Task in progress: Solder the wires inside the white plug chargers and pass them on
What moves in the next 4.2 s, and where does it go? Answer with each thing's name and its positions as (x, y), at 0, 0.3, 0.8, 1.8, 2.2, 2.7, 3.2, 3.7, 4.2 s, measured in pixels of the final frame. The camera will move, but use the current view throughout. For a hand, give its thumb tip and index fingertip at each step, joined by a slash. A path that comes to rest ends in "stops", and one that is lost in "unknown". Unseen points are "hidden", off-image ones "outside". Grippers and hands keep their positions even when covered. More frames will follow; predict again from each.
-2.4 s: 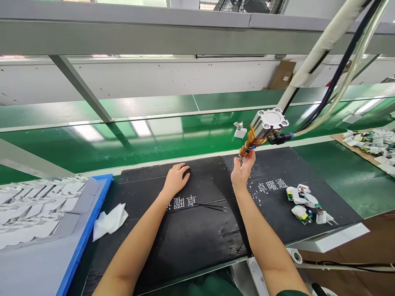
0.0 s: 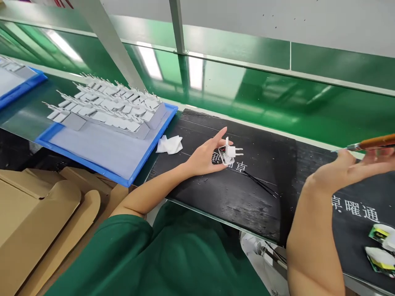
white plug charger: (228, 154) (205, 144) (219, 144) (225, 157) (225, 156) (219, 149) (221, 151) (227, 156) (229, 150)
black tweezers: (259, 183) (259, 183) (270, 167) (261, 167) (263, 165) (275, 156) (240, 164) stops
orange pneumatic dispenser tool: (376, 143) (328, 137) stops
left hand: (226, 163)/(229, 125) (224, 165)/(221, 123) (226, 166)/(223, 124) (228, 177)/(229, 129) (229, 178)/(229, 129) (225, 170)/(223, 127) (228, 172)/(224, 125) (226, 173)/(237, 150) (233, 176)/(233, 145)
right hand: (342, 154)/outside (263, 169)/(266, 166) (260, 169)/(263, 164) (253, 170)/(258, 164) (257, 168)/(263, 163) (268, 152)/(268, 148) (236, 172)/(237, 149) (227, 171)/(229, 152) (229, 167)/(241, 149)

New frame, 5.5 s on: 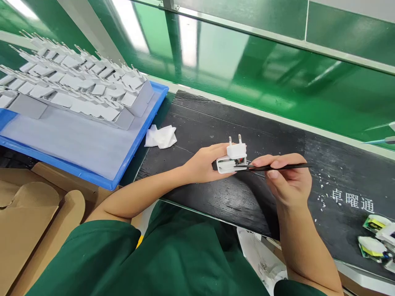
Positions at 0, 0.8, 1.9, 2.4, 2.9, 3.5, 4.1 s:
white plug charger: (232, 160) (232, 161) (224, 145) (224, 146) (227, 150) (223, 150) (225, 157)
white plug charger: hidden (392, 111) (392, 111) hidden hidden (280, 127) (281, 128)
black tweezers: (272, 168) (266, 168) (241, 164) stops
left hand: (235, 170)/(242, 155) (235, 173)/(242, 156) (233, 158)/(232, 140) (230, 156)/(233, 146) (229, 160)/(232, 150) (232, 157)/(233, 146) (236, 163)/(233, 154)
right hand: (267, 170)/(273, 166) (262, 171)/(267, 167) (257, 144)/(258, 136) unknown

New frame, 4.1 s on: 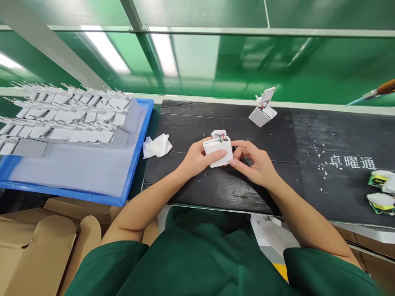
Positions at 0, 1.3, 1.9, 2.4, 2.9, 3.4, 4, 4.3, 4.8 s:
white plug charger: (218, 150) (222, 154) (217, 164) (221, 159) (222, 158) (224, 156) (227, 159) (228, 161) (214, 145)
left hand: (228, 152)/(225, 146) (233, 162)/(231, 151) (226, 158)/(229, 141) (221, 159)/(231, 137) (226, 158)/(226, 149) (228, 156)/(227, 148) (231, 163)/(231, 150) (234, 169)/(232, 159) (204, 126)/(221, 135)
right hand: (230, 161)/(227, 147) (225, 163)/(229, 158) (222, 174)/(227, 165) (222, 168)/(229, 162) (224, 165)/(229, 158) (227, 163)/(233, 155) (226, 164)/(232, 159) (228, 164)/(233, 161) (257, 133)/(244, 140)

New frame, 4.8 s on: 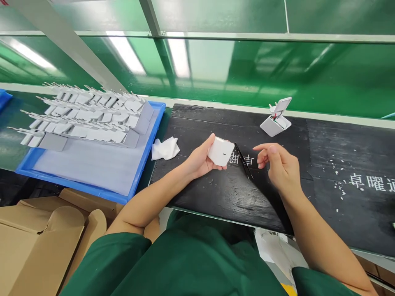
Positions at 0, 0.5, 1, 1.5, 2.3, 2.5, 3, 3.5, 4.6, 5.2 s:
white plug charger: (221, 151) (191, 123) (183, 112) stops
white plug charger: (276, 122) (275, 121) (273, 125) (272, 135) (232, 134) (232, 134) (229, 136) (227, 130) (227, 128) (231, 133)
left hand: (213, 132)/(229, 142) (196, 124)/(183, 106) (192, 116)/(172, 86) (268, 144)/(272, 119) (244, 145)/(240, 126) (240, 144)/(239, 126) (243, 139)/(241, 127) (239, 141)/(236, 128) (238, 138)/(236, 122) (241, 142)/(238, 125)
right hand: (268, 145)/(253, 150) (268, 134)/(282, 117) (257, 137)/(278, 116) (256, 144)/(267, 126) (321, 137)/(363, 115) outside outside (301, 106)/(356, 36) unknown

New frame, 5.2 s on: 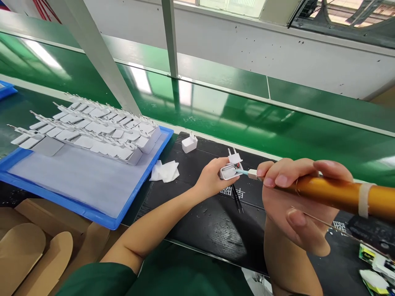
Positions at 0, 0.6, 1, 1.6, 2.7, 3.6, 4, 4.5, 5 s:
white plug charger: (230, 169) (237, 178) (238, 179) (224, 161) (220, 169) (224, 169) (222, 173) stops
orange pneumatic dispenser tool: (346, 194) (334, 214) (328, 218) (348, 198) (350, 177) (353, 178) (360, 177) (363, 177) (364, 177)
left hand: (238, 177)/(236, 162) (246, 190)/(246, 170) (247, 192)/(247, 169) (233, 170)/(230, 160) (222, 179)/(221, 170) (222, 173)/(232, 161) (229, 177)/(226, 171) (227, 176)/(225, 168) (225, 178)/(223, 168)
right hand: (289, 211)/(325, 164) (292, 235)/(326, 189) (296, 229)/(325, 196) (313, 205)/(331, 163) (345, 187)/(351, 169) (338, 185)/(346, 170) (334, 180)/(344, 169) (324, 179)/(344, 168) (326, 178)/(344, 169)

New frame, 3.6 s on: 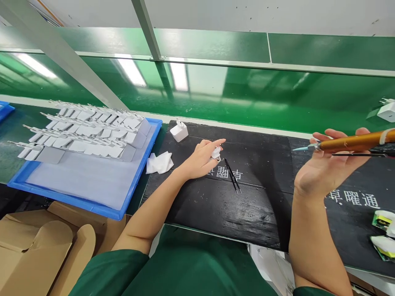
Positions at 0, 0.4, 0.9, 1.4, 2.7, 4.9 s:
white plug charger: (217, 153) (215, 157) (215, 156) (216, 158) (194, 135) hidden
orange pneumatic dispenser tool: (361, 142) (369, 140) (373, 139) (374, 139) (372, 141) outside
left hand: (214, 158)/(225, 143) (222, 161)/(219, 155) (220, 159)/(218, 152) (219, 162)/(217, 152) (170, 118)/(185, 118) (73, 156)/(74, 162)
right hand: (342, 154)/(356, 134) (338, 148)/(354, 133) (327, 148)/(354, 132) (328, 147)/(353, 133) (347, 149)/(351, 134) (347, 146)/(345, 135)

